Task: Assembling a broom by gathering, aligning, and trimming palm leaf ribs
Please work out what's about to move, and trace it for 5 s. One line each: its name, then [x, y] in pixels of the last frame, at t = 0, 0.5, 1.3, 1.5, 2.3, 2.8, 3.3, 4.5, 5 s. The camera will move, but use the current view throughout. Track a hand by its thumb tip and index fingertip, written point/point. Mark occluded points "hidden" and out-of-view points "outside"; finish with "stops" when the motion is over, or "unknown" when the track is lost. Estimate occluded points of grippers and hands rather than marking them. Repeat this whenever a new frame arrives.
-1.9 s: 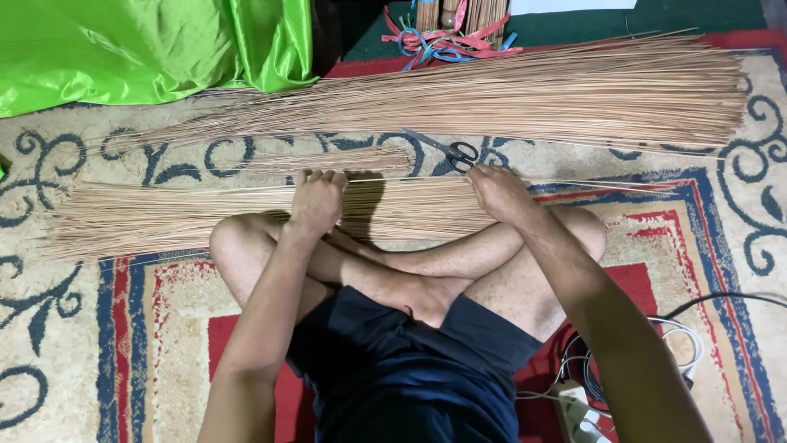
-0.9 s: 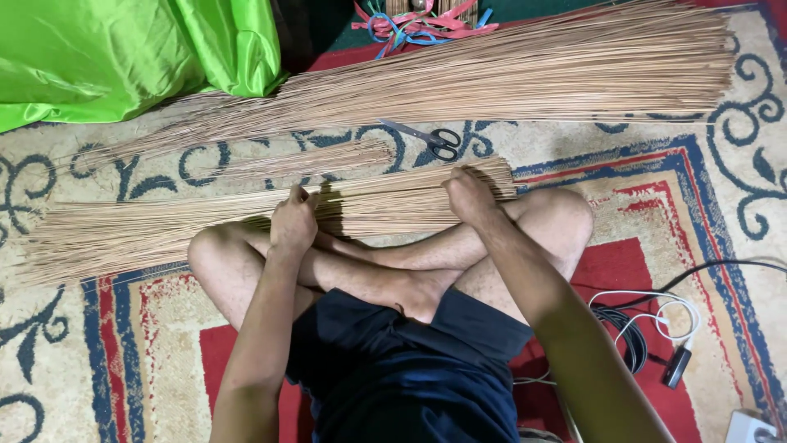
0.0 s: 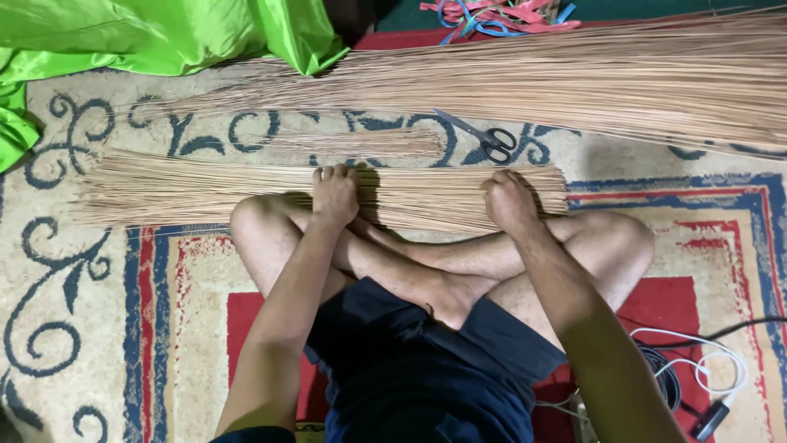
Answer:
black-handled scissors: [483, 137] [483, 137] [481, 143] [482, 145] [480, 143] [502, 147] stops
single palm leaf rib: hidden hidden hidden hidden hidden [438, 115] [457, 154] [440, 162] [382, 162]
left hand: [348, 192]/[353, 178] [365, 136]/[356, 117] [356, 117]/[352, 110] [363, 115]/[365, 111] [371, 110]/[374, 109] [376, 124]/[375, 117] [360, 163]/[366, 162] [428, 174]/[432, 171] [390, 179]/[387, 174]
right hand: [486, 195]/[484, 192] [468, 178]/[466, 170] [492, 152]/[492, 140] [494, 154]/[495, 142] [490, 159]/[492, 142] [452, 137]/[449, 122] [475, 167]/[475, 165] [444, 177]/[447, 175] [488, 180]/[488, 175]

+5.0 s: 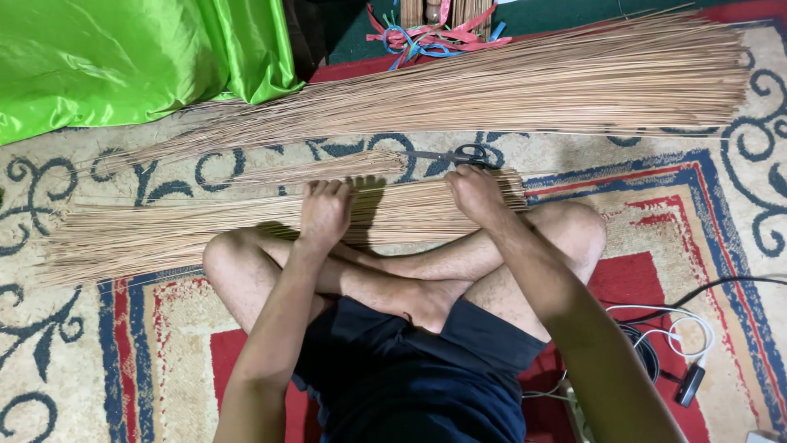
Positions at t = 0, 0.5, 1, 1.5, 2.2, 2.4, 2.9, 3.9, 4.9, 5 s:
single palm leaf rib: [344, 183] [308, 194] [317, 193] [315, 192] [312, 192] [313, 191] [335, 188] [340, 183] [389, 184] [402, 185]
left hand: [354, 199]/[350, 194] [358, 193]/[360, 192] [367, 204]/[372, 200] [361, 205]/[367, 196] [360, 207]/[365, 199] [361, 204]/[365, 197] [349, 189]/[358, 184] [348, 184]/[352, 187] [371, 202]/[370, 202] [369, 200]/[370, 203]
right hand: [447, 187]/[447, 183] [513, 177]/[505, 180] [526, 179]/[517, 178] [514, 186]/[508, 185] [513, 192]/[507, 185] [514, 190]/[510, 183] [526, 139]/[529, 133] [537, 144]/[547, 138] [471, 191]/[467, 190] [476, 191]/[471, 188]

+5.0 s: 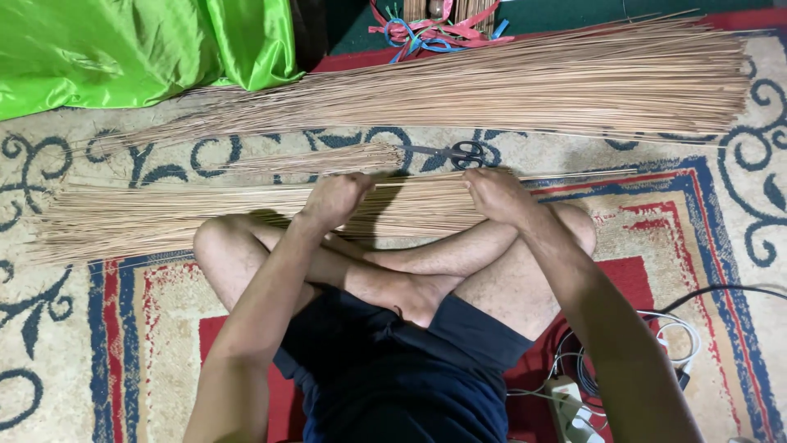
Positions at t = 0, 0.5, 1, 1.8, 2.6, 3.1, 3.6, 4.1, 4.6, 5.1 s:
black-handled scissors: [449, 153] [449, 153] [449, 153] [449, 153] [449, 153] [449, 153] [457, 151] [417, 138] [382, 146] [383, 148]
single palm leaf rib: [396, 180] [447, 176] [465, 188] [475, 189] [494, 199] [502, 190] [483, 191] [477, 191] [467, 196] [461, 196]
left hand: [363, 193]/[364, 196] [371, 193]/[375, 190] [387, 193]/[395, 192] [387, 197]/[393, 197] [388, 204]/[381, 195] [375, 179]/[377, 167] [371, 177]/[373, 164] [372, 174]/[365, 158] [373, 175]/[367, 159] [372, 173]/[363, 154]
right hand: [470, 189]/[465, 186] [458, 188]/[457, 188] [418, 190]/[417, 190] [436, 196]/[432, 195] [403, 188]/[401, 195] [429, 168]/[425, 168] [470, 164]/[474, 155] [434, 153]/[440, 139] [403, 154]/[410, 148] [405, 151]/[408, 147]

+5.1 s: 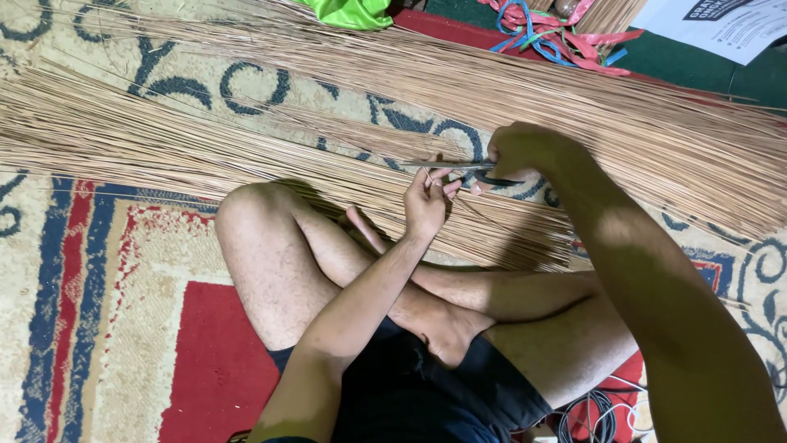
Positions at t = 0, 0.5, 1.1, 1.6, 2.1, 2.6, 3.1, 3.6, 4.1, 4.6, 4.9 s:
black-handled scissors: [470, 166] [468, 165] [463, 165] [453, 155] [506, 164] stops
single palm leaf rib: [529, 244] [531, 243] [530, 243] [527, 238] [540, 242] [548, 228] [556, 230] [536, 216] [499, 211] [396, 191] hidden
left hand: [436, 181]/[433, 155] [436, 181]/[432, 156] [434, 184]/[431, 162] [430, 184]/[427, 166] [429, 183]/[430, 169] [395, 154]/[394, 141] [480, 230]/[476, 217] [409, 198]/[416, 187] [469, 224]/[475, 220] [428, 217]/[434, 203] [420, 216]/[429, 211]
right hand: [494, 179]/[494, 172] [492, 182]/[497, 175] [480, 182]/[486, 166] [473, 172]/[483, 156] [518, 187]/[530, 177] [510, 217]/[502, 219] [497, 211]/[492, 213] [524, 222]/[519, 216] [488, 223]/[482, 218] [507, 226]/[498, 222] [499, 231]/[493, 224]

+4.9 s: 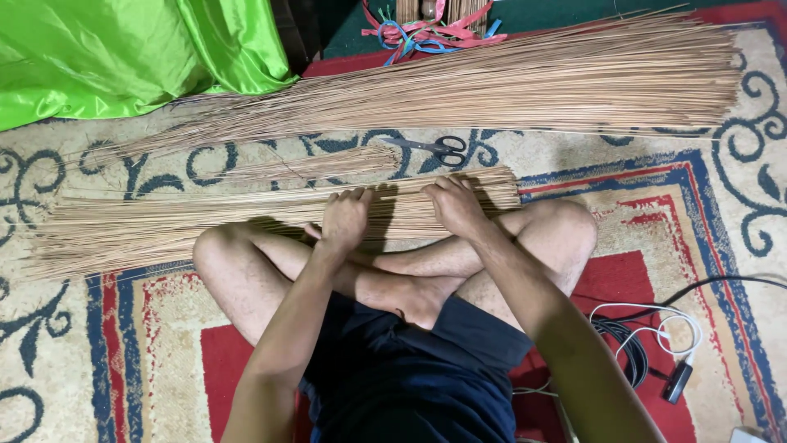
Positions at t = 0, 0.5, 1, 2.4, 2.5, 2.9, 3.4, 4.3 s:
left hand: [361, 208]/[369, 203] [363, 214]/[370, 209] [366, 207]/[367, 204] [323, 186]/[307, 182] [323, 184]/[309, 180] [329, 195]/[315, 180] [323, 193]/[309, 185] [300, 155]/[307, 153]

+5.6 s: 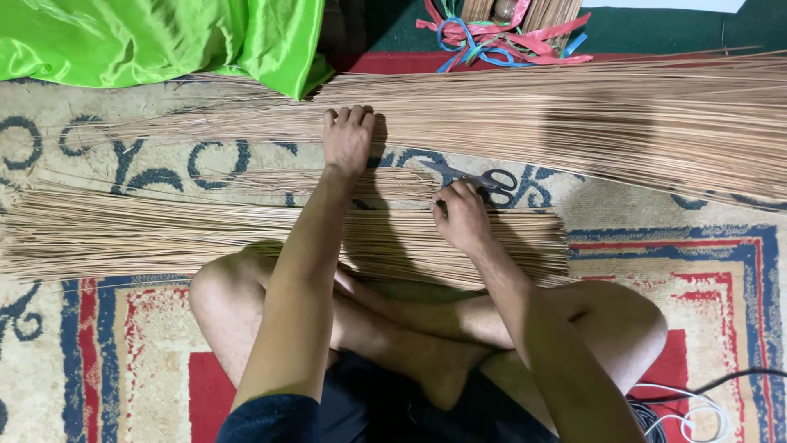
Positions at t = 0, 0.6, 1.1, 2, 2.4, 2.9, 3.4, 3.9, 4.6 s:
single palm leaf rib: hidden hidden [443, 212] [439, 220] [434, 227] [414, 221] [385, 225] [374, 224] [372, 223]
left hand: [364, 130]/[367, 127] [366, 136]/[367, 133] [371, 225]/[377, 218] [354, 232]/[360, 231] [424, 241]/[427, 240] [371, 227]/[372, 229] [392, 238]/[396, 234] [435, 227]/[443, 227] [456, 238]/[461, 237]
right hand: [435, 209]/[435, 200] [439, 203]/[442, 193] [442, 228]/[443, 221] [493, 226]/[492, 221] [440, 239]/[437, 234] [485, 229]/[485, 224] [491, 239]/[490, 231] [551, 240]/[544, 237] [562, 245]/[555, 241]

